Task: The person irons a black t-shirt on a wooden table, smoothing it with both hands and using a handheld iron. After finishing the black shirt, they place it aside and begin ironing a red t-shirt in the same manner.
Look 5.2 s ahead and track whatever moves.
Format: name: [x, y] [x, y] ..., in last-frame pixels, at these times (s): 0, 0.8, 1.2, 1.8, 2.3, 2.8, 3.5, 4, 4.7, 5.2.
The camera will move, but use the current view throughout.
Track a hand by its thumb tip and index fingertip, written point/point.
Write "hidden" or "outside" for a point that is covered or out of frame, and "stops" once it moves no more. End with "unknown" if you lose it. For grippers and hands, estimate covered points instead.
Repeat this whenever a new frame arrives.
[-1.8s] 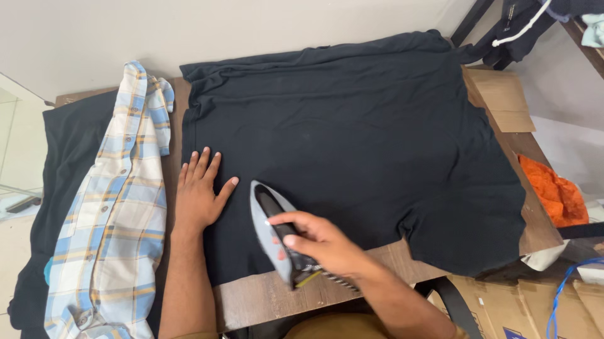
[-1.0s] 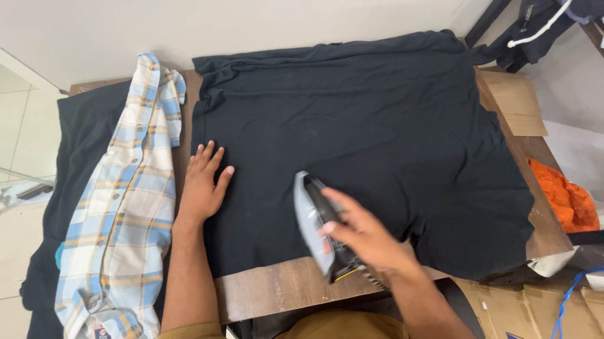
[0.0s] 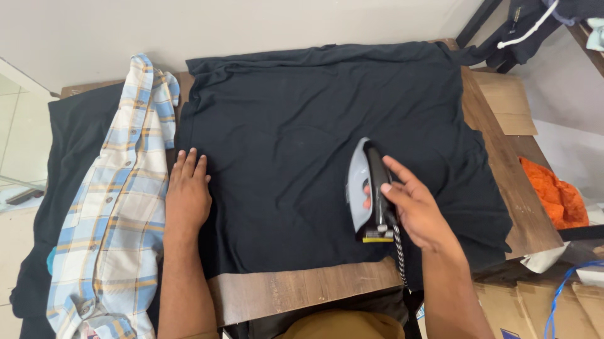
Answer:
black and grey clothes iron: [371, 191] [401, 177] [401, 177] [401, 177] [401, 177] [365, 211] [349, 212] [392, 193] [460, 180] [366, 195]
left hand: [206, 175]/[202, 156] [248, 183]/[226, 155] [268, 211]/[243, 175] [269, 242]/[231, 198] [297, 238]/[263, 181] [321, 243]/[292, 188] [322, 252]/[281, 188] stops
right hand: [385, 186]/[384, 160] [453, 138]/[463, 116] [439, 192]/[454, 162] [446, 228]/[465, 189] [450, 182]/[444, 167] [372, 205]/[356, 178] [358, 200]/[356, 174] [395, 190]/[425, 166] [474, 170]/[506, 151] [376, 190]/[385, 159]

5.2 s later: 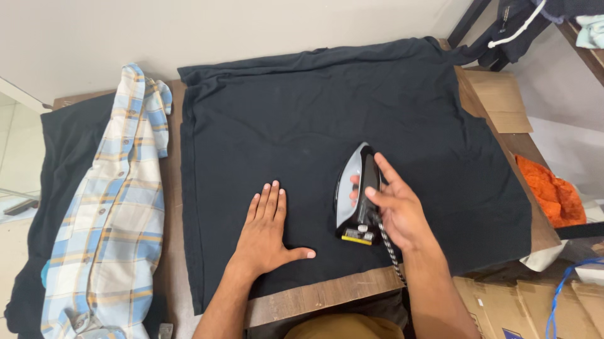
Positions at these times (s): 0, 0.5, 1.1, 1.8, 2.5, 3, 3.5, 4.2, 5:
black and grey clothes iron: [359, 195] [335, 189] [322, 187] [309, 151] [287, 153] [272, 169] [241, 168] [206, 170] [231, 236]
left hand: [315, 257]/[277, 190] [315, 255]/[276, 189] [314, 255]/[275, 191] [315, 253]/[275, 190] [317, 254]/[272, 191] [249, 197]/[211, 172] [197, 180]/[177, 164] [182, 187]/[162, 157] [166, 174]/[174, 154]
right hand: [368, 190]/[378, 158] [345, 183]/[344, 154] [328, 178]/[327, 151] [311, 131]/[316, 113] [284, 132]/[290, 114] [266, 150]/[271, 130] [228, 149]/[237, 127] [186, 153]/[193, 127] [215, 229]/[222, 195]

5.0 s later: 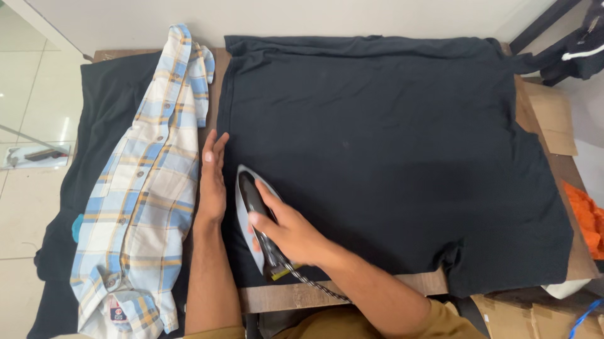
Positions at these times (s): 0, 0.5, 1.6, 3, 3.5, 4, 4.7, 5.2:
black and grey clothes iron: [261, 224] [314, 242] [256, 258] [340, 196] [340, 196] [340, 196] [340, 196] [330, 195]
black t-shirt: [385, 158] [385, 158] [385, 158] [376, 161] [366, 153] [365, 151] [371, 149] [377, 142]
left hand: [207, 152]/[214, 131] [264, 162]/[254, 141] [230, 178]/[230, 171] [297, 98]/[299, 90] [305, 79]/[281, 57] [299, 84]/[277, 65] [295, 93]/[272, 67] [295, 93]/[271, 66]
right hand: [252, 217]/[260, 181] [315, 241]/[318, 201] [250, 268]/[248, 220] [435, 94]/[432, 86] [434, 75]/[451, 60] [474, 73]/[472, 70] [461, 77]/[514, 52] [330, 180]/[323, 142]

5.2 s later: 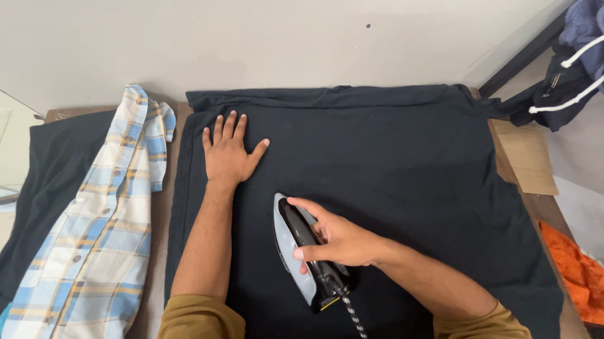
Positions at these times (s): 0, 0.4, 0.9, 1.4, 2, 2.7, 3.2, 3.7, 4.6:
black and grey clothes iron: [306, 252] [339, 198] [335, 191] [380, 186] [451, 189] [456, 190] [449, 170] [429, 182] [342, 283]
right hand: [297, 253]/[292, 203] [338, 186]/[340, 157] [345, 176]/[338, 146] [381, 171]/[366, 151] [459, 182]/[454, 150] [466, 175]/[465, 150] [457, 153]/[458, 129] [440, 165]/[431, 143] [368, 221]/[343, 202]

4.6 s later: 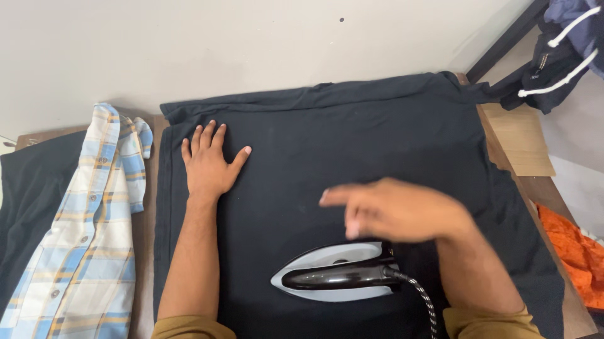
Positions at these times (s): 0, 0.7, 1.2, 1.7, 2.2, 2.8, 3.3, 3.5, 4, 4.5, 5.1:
black t-shirt: [340, 202] [340, 222] [342, 240] [345, 251] [344, 254] [345, 246] [343, 246] [343, 249] [345, 264] [345, 284] [347, 255]
left hand: [247, 149]/[221, 125] [251, 204]/[241, 185] [244, 208]/[237, 201] [232, 227]/[225, 219] [225, 218]/[215, 214] [242, 217]/[236, 210] [213, 182]/[207, 181] [214, 180]/[209, 181] [211, 192]/[213, 189] [200, 257]/[200, 227] [196, 225]/[195, 210]
right hand: [354, 222]/[328, 204] [421, 162]/[428, 158] [427, 169]/[431, 167] [444, 174]/[449, 160] [447, 160]/[449, 159] [431, 188]/[439, 171] [418, 179]/[420, 175] [410, 194]/[411, 181] [461, 152]/[461, 155] [450, 217]/[447, 203] [515, 202]/[497, 179]

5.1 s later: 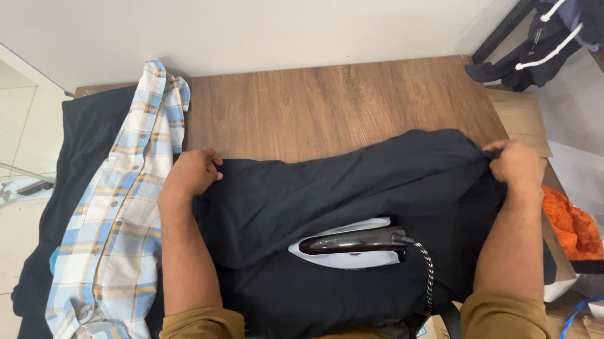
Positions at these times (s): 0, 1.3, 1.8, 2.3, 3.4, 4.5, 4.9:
black and grey clothes iron: [349, 244] [349, 244] [349, 244] [349, 244] [344, 255] [236, 205] [262, 209]
left hand: [217, 178]/[217, 165] [229, 171]/[229, 162] [198, 195]/[199, 184] [215, 182]/[217, 173] [294, 235]/[303, 163] [205, 189]/[199, 168] [225, 187]/[195, 168]
right hand: [502, 170]/[488, 151] [420, 176]/[410, 170] [427, 152]/[430, 140] [421, 107]/[443, 67] [370, 272]/[343, 240] [225, 199]/[227, 169] [258, 203]/[255, 174]

